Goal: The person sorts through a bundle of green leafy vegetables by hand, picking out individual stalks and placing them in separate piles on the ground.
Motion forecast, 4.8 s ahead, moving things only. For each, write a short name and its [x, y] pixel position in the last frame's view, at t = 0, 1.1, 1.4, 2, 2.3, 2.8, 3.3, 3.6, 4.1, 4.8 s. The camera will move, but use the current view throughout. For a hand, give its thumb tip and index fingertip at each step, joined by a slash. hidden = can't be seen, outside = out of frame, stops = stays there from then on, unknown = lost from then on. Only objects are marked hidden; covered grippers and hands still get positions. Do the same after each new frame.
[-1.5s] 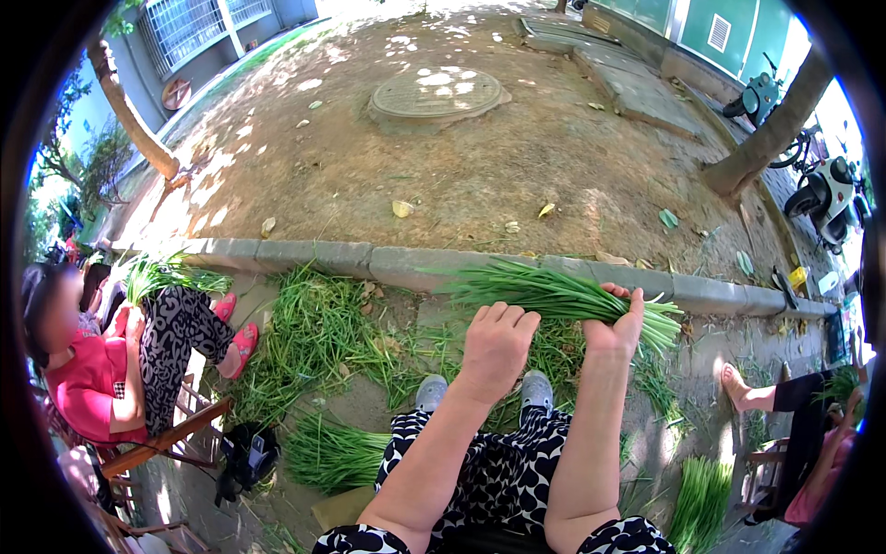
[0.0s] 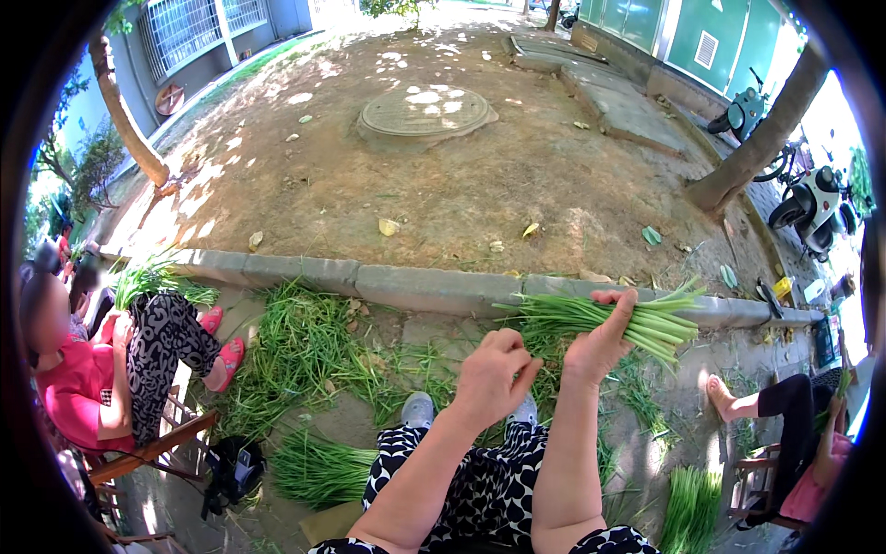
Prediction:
bunch of green garlic chives: [598, 317] [546, 309] [558, 303] [540, 306] [538, 306] [562, 294] [579, 312] [592, 321] stops
left hand: [537, 366]/[525, 368] [525, 343]/[527, 343] [511, 345]/[507, 330] [532, 333]/[530, 328] [543, 351]/[544, 350] [467, 366]/[467, 361] [422, 331]/[423, 320] [433, 314]/[432, 296] [517, 370]/[514, 355] [458, 330]/[459, 323]
right hand: [634, 295]/[613, 303] [617, 308]/[599, 311] [634, 315]/[617, 316] [617, 309]/[600, 311] [621, 307]/[606, 311] [647, 309]/[634, 313] [666, 306]/[655, 315] [653, 301]/[641, 316] [646, 303]/[634, 317] [657, 299]/[643, 312]

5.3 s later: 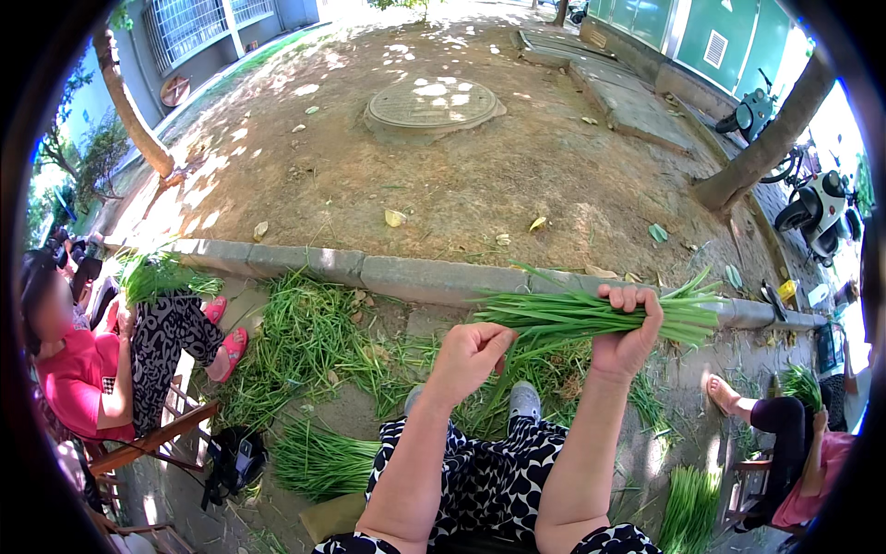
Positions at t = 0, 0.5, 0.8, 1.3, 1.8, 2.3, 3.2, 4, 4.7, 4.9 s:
bunch of green garlic chives: [592, 314] [588, 315] [586, 315] [586, 315] [578, 313] [585, 311] [578, 313] [581, 312] [577, 313] [581, 332]
left hand: [511, 329]/[516, 344] [529, 351]/[529, 344] [526, 354]/[526, 346] [526, 353]/[524, 348] [510, 325]/[511, 326] [480, 306]/[475, 296] [479, 306]/[482, 312] [446, 298]/[446, 289] [470, 329]/[468, 326] [432, 308]/[434, 305]
right hand: [655, 293]/[643, 306] [647, 291]/[635, 302] [646, 290]/[633, 302] [637, 291]/[627, 306] [624, 285]/[614, 300] [643, 288]/[631, 302] [632, 287]/[621, 303] [667, 305]/[659, 319] [672, 314]/[663, 329] [682, 320]/[670, 337]

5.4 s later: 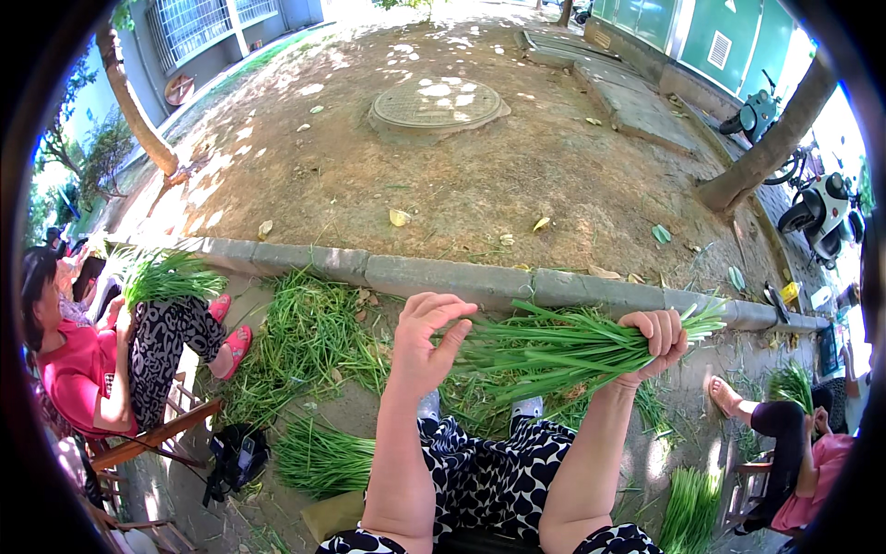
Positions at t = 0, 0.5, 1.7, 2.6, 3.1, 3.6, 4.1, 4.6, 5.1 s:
bunch of green garlic chives: [584, 345] [587, 355] [597, 381] [582, 368] [579, 365] [593, 373] [594, 380] [593, 378] [591, 369]
left hand: [468, 326]/[471, 310] [452, 309]/[454, 309] [529, 389]/[542, 368] [533, 374]/[546, 356] [532, 357]/[536, 351] [459, 312]/[453, 300] [518, 361]/[527, 342] [517, 390]/[522, 378] [516, 382]/[518, 373]
right hand: [688, 330]/[674, 344] [682, 337]/[668, 351] [695, 357]/[677, 365] [644, 335]/[632, 351] [631, 334]/[622, 348] [673, 351]/[655, 360] [692, 355]/[672, 365] [688, 351]/[670, 360] [680, 336]/[664, 349]

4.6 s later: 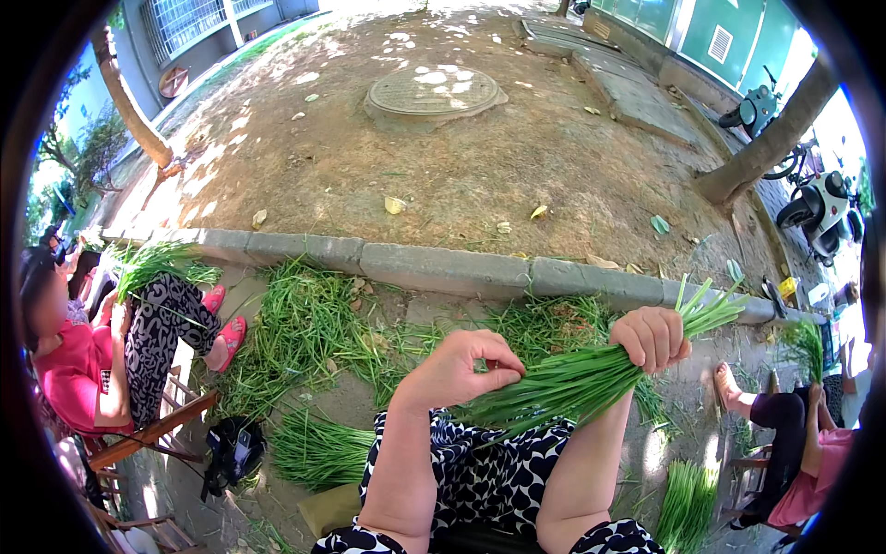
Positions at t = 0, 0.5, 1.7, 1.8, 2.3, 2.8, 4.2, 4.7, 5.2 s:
bunch of green garlic chives: [595, 370] [593, 361] [595, 324] [594, 325] [592, 323] [601, 316] [486, 305] [525, 307] [517, 307]
left hand: [517, 382]/[522, 370] [516, 373]/[518, 364] [418, 287]/[414, 281] [420, 288]/[416, 282] [479, 329]/[475, 328] [409, 286]/[411, 274] [493, 309]/[453, 261] [452, 353]/[432, 242] [499, 346]/[423, 263]
right hand: [693, 344]/[674, 353] [684, 328]/[667, 342] [676, 300]/[666, 318] [678, 301]/[667, 320] [678, 301]/[667, 320] [653, 284]/[647, 301] [482, 314]/[487, 303] [504, 297]/[504, 277] [500, 308]/[495, 292]

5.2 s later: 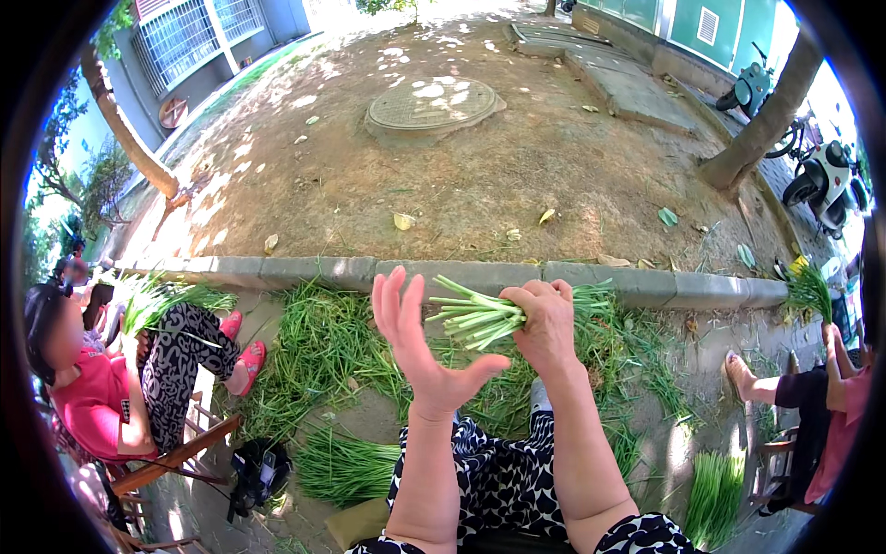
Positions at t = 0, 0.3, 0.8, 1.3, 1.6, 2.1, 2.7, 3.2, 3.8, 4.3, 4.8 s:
bunch of green garlic chives: [532, 314] [546, 327] [534, 332] [498, 274] [544, 301] [502, 294] [539, 306] [583, 302] [604, 297] [609, 299] [600, 301]
left hand: [514, 355]/[435, 279] [503, 364]/[491, 308] [467, 348]/[466, 334] [451, 321]/[447, 311] [476, 332]/[487, 301] [450, 324]/[452, 302] [476, 328]/[484, 303] [532, 340]/[520, 287] [534, 337]/[531, 307] [533, 340]/[533, 333] [528, 332]/[529, 319]
right hand: [515, 316]/[508, 301] [514, 326]/[506, 328] [501, 340]/[491, 333] [466, 327]/[465, 319] [560, 289]/[540, 271] [508, 317]/[499, 325] [563, 286]/[542, 276] [604, 284]/[606, 268] [624, 287]/[640, 274] [628, 287]/[644, 276] [615, 288]/[630, 275]

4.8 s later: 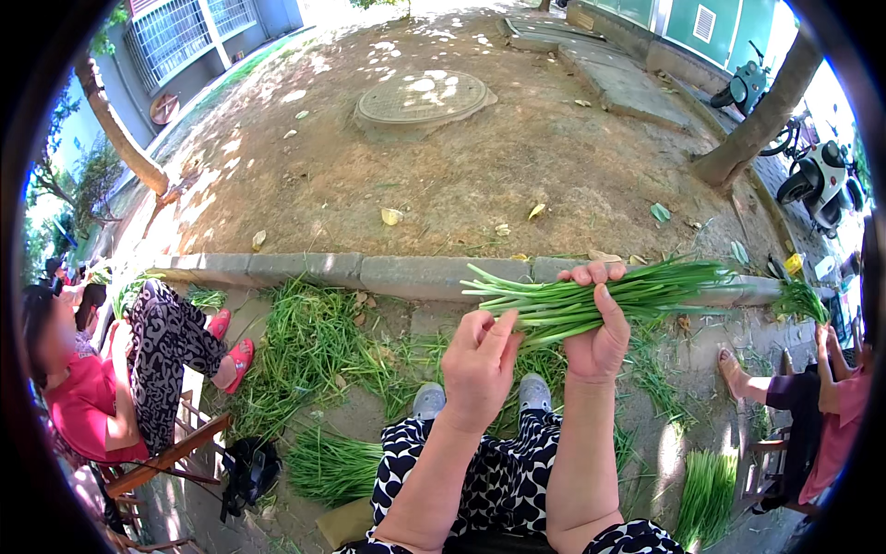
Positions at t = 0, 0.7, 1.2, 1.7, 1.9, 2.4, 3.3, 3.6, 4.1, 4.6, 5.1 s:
left hand: [509, 333]/[509, 320] [514, 337]/[516, 325] [491, 326]/[488, 320] [416, 307]/[416, 293] [455, 310]/[447, 284] [497, 327]/[500, 318] [512, 329]/[512, 337] [527, 339]/[507, 351] [514, 335]/[504, 357] [504, 334]/[509, 333] [526, 365]/[512, 321]

